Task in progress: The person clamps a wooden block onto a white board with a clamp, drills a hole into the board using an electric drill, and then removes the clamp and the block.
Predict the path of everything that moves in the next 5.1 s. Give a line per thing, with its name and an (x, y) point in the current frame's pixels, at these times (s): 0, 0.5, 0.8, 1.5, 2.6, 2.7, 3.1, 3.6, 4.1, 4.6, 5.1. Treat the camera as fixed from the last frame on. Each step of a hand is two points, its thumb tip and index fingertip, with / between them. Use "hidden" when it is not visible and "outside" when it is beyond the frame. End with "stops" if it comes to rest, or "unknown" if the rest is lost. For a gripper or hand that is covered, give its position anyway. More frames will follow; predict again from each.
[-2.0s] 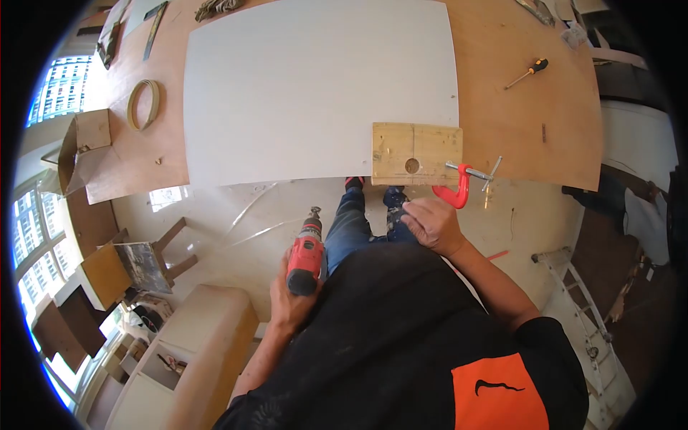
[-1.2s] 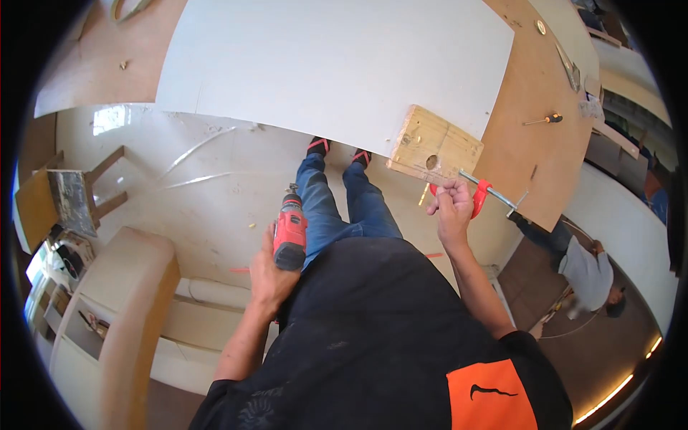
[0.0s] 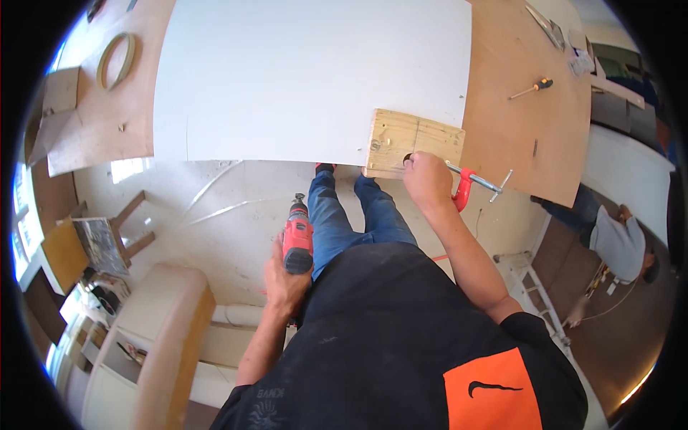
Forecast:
red cordless drill: (298, 239) (308, 234) (306, 236) (324, 227) (321, 241) (324, 254) (396, 242) (437, 205) (434, 199) (440, 192) (453, 187)
left hand: (308, 260)/(284, 230) (319, 256)/(299, 221) (316, 256)/(293, 230) (332, 243)/(314, 219) (330, 262)/(307, 229) (334, 281)/(312, 236) (400, 278)/(396, 215) (435, 239)/(440, 182) (436, 236)/(427, 182) (443, 223)/(440, 174) (421, 222)/(410, 191)
right hand: (411, 162)/(412, 166) (402, 199)/(407, 203) (400, 241)/(409, 233) (399, 255)/(409, 249) (398, 253)/(408, 246) (401, 249)/(408, 241) (408, 245)/(413, 239) (408, 244)/(412, 239) (412, 241)/(414, 237) (499, 267)/(495, 222) (472, 241)/(481, 223)

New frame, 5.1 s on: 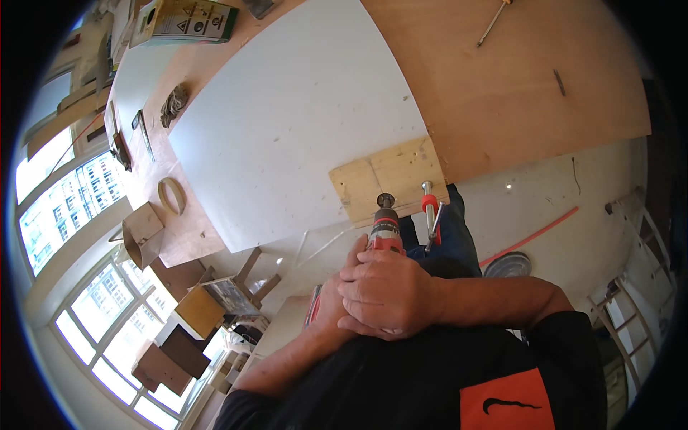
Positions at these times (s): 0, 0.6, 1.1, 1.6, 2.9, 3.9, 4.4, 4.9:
left hand: (376, 276)/(367, 247) (367, 268)/(362, 244) (375, 269)/(369, 236) (373, 280)/(365, 244) (369, 295)/(358, 255) (370, 285)/(357, 241) (369, 285)/(359, 246) (363, 278)/(363, 246)
right hand: (346, 321)/(351, 306) (342, 307)/(351, 300) (345, 305)/(351, 297) (361, 305)/(350, 291) (343, 295)/(342, 285) (347, 294)/(343, 284) (347, 306)/(348, 297) (339, 302)/(338, 290)

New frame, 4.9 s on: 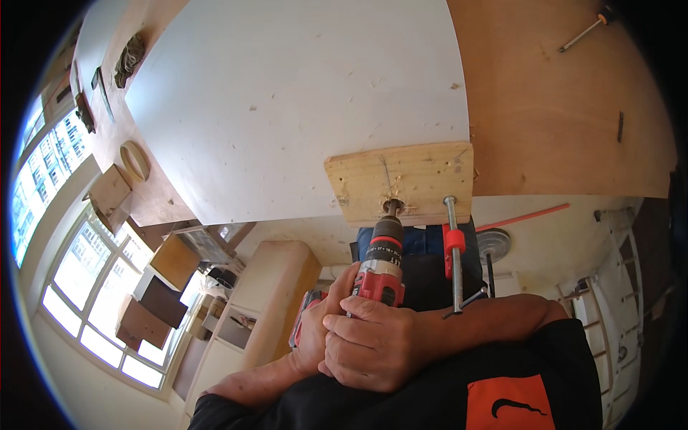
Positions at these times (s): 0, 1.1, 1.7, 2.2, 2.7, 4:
red cordless drill: (380, 283) (381, 283) (389, 282) (388, 286) (361, 318) (231, 151)
left hand: (360, 307)/(362, 270) (362, 315)/(354, 267) (369, 312)/(367, 271) (369, 316)/(356, 270) (343, 344)/(331, 298) (215, 168)/(190, 146)
right hand: (340, 367)/(340, 358) (338, 365)/(341, 359) (346, 367)/(353, 361) (351, 370)/(359, 366) (313, 411)/(315, 409) (445, 262)/(451, 251)

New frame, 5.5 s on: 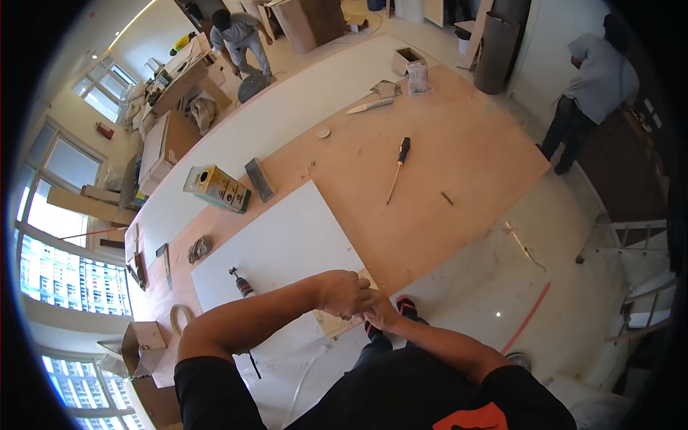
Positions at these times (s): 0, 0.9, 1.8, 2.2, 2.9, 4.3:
left hand: (356, 316)/(363, 300) (367, 307)/(365, 298) (378, 314)/(370, 306) (370, 305)/(361, 287) (362, 316)/(353, 297) (360, 298)/(366, 296)
right hand: (356, 307)/(357, 306) (358, 309)/(356, 303) (356, 311)/(354, 305) (355, 307)/(357, 285) (353, 310)/(362, 311) (359, 312)/(361, 312)

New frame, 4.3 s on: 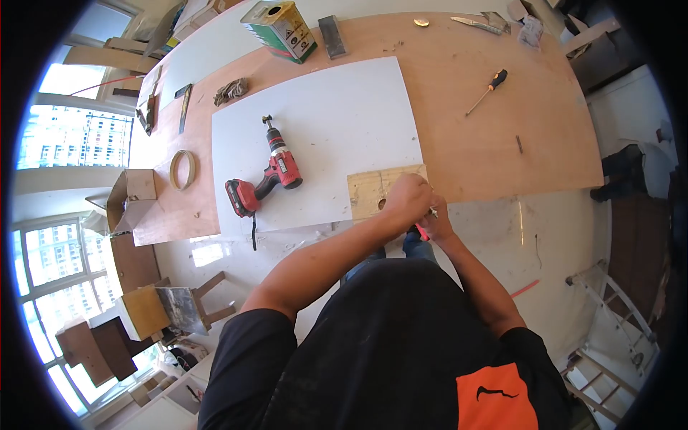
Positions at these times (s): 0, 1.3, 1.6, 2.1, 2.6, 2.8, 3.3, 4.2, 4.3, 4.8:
wooden block with round hole: (382, 189) (416, 239) (430, 264) (449, 264) (462, 267) (451, 264) (401, 223) (382, 196) (383, 193) (385, 190)
red C-clamp: (424, 230) (455, 297) (453, 316) (460, 322) (466, 322) (464, 318) (441, 265) (418, 238) stops
left hand: (426, 193)/(427, 193) (399, 252)/(417, 224) (407, 274)/(434, 245) (380, 224)/(362, 192) (404, 243)/(403, 213) (403, 269)/(411, 248) (373, 242)/(374, 236) (362, 220)/(366, 212) stops
right hand: (412, 208)/(411, 209) (453, 268)/(450, 281) (456, 286)/(453, 297) (459, 294)/(460, 307) (469, 296)/(470, 307) (462, 295)/(466, 305) (427, 244)/(430, 249) (417, 208)/(422, 213) (419, 205)/(424, 212) (422, 201)/(427, 210)

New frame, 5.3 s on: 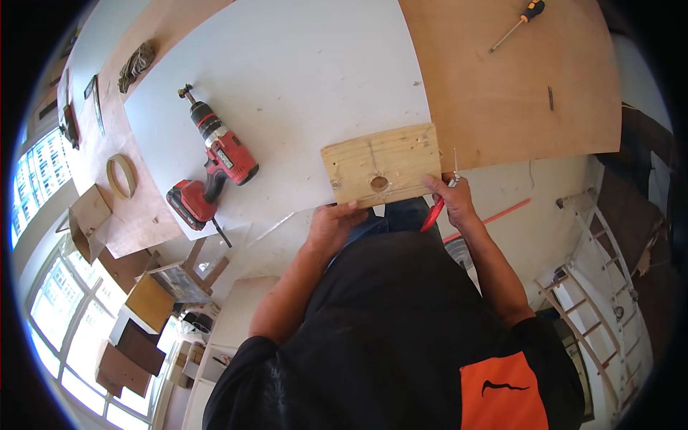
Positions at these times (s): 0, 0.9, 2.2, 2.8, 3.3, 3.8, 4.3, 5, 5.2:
red C-clamp: (436, 207) (398, 232) (390, 228) (393, 230) (391, 229) (391, 230) (386, 233) (405, 241) (434, 244)
left hand: (352, 199)/(359, 193) outside outside outside outside outside (320, 85)/(301, 54) (326, 193)/(311, 170) (335, 229)/(325, 210)
right hand: (425, 178)/(433, 187) (387, 200)/(386, 199) (388, 200)/(392, 198) (387, 203)/(388, 196) (387, 202)/(391, 198) (387, 202)/(391, 192) (389, 203)/(394, 187) (416, 210)/(418, 199) (451, 211)/(446, 208)

